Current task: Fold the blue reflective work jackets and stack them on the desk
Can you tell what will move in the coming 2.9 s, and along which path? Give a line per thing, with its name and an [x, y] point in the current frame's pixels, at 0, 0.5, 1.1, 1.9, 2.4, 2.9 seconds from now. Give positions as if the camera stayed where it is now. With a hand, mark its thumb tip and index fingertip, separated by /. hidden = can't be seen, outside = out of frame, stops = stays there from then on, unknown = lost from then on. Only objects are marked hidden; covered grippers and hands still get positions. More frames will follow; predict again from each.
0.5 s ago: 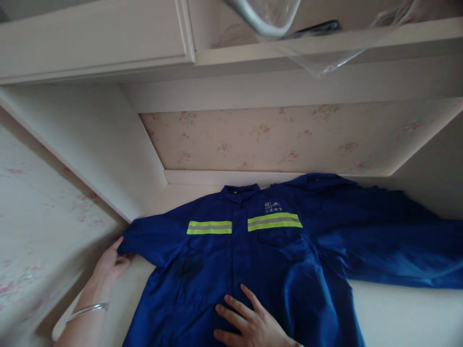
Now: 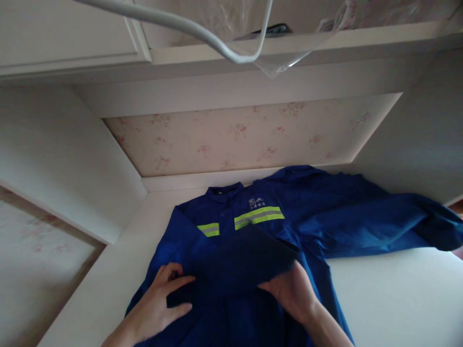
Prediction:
blue work jacket with reflective stripes: [231, 270] [231, 270] [232, 271] [231, 270] [236, 268] [242, 266]
left hand: [186, 302]/[192, 279] [181, 278]/[186, 276] [176, 290]/[179, 287] [237, 316]/[239, 286] [246, 323]/[243, 281] [195, 278]/[209, 263]
right hand: [282, 245]/[264, 238] outside/[265, 301] outside/[266, 322] [278, 281]/[285, 291] unknown

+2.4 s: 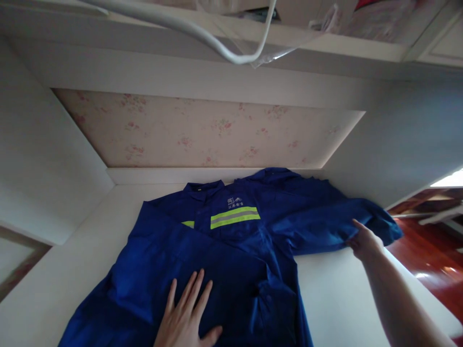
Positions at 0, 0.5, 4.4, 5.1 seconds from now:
blue work jacket with reflective stripes: [207, 269] [212, 267] [235, 250] [304, 214]
left hand: [213, 324]/[214, 282] [161, 282]/[179, 265] [169, 231]/[162, 220] [201, 255]/[201, 257]

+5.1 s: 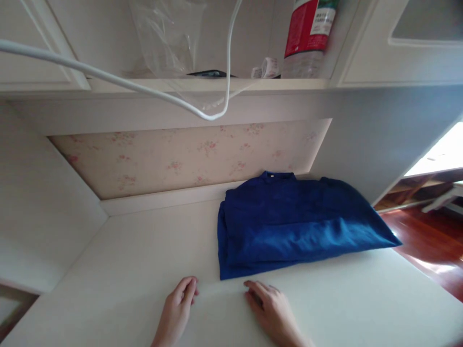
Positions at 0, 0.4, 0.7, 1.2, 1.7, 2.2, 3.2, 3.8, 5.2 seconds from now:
right hand: [251, 289]/[245, 287] [227, 298]/[223, 305] stops

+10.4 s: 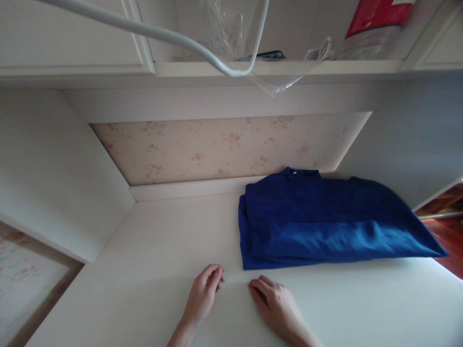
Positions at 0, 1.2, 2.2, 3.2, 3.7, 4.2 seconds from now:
blue work jacket with reflective stripes: [324, 220] [324, 219] [311, 289] [189, 263] [195, 299] [195, 299]
left hand: [222, 268]/[226, 273] [222, 268]/[225, 273] [232, 270]/[220, 251] unknown
right hand: [253, 286]/[248, 292] [283, 237]/[280, 250] [363, 287]/[357, 288] [295, 268]/[293, 273] unknown

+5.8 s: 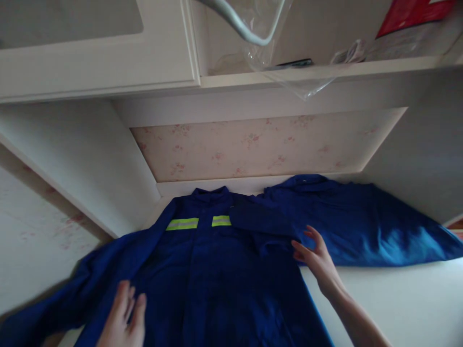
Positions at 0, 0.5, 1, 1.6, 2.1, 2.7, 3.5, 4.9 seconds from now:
blue work jacket with reflective stripes: [347, 222] [347, 222] [347, 222] [369, 215] hidden [333, 262] [204, 257] [203, 286]
left hand: [157, 292]/[145, 274] [205, 245]/[201, 233] [208, 249]/[206, 237] [266, 270]/[262, 245] [266, 248]/[262, 240] [250, 268]/[247, 250] [168, 252]/[158, 232] unknown
right hand: [293, 239]/[305, 226] [328, 237]/[316, 237] [373, 248]/[367, 235] unknown

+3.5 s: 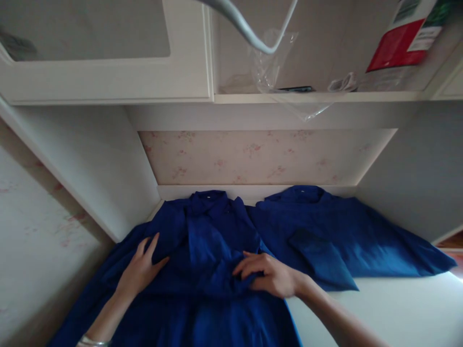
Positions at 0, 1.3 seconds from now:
blue work jacket with reflective stripes: [206, 260] [203, 287]
right hand: [250, 286]/[240, 288] [228, 285]/[222, 267]

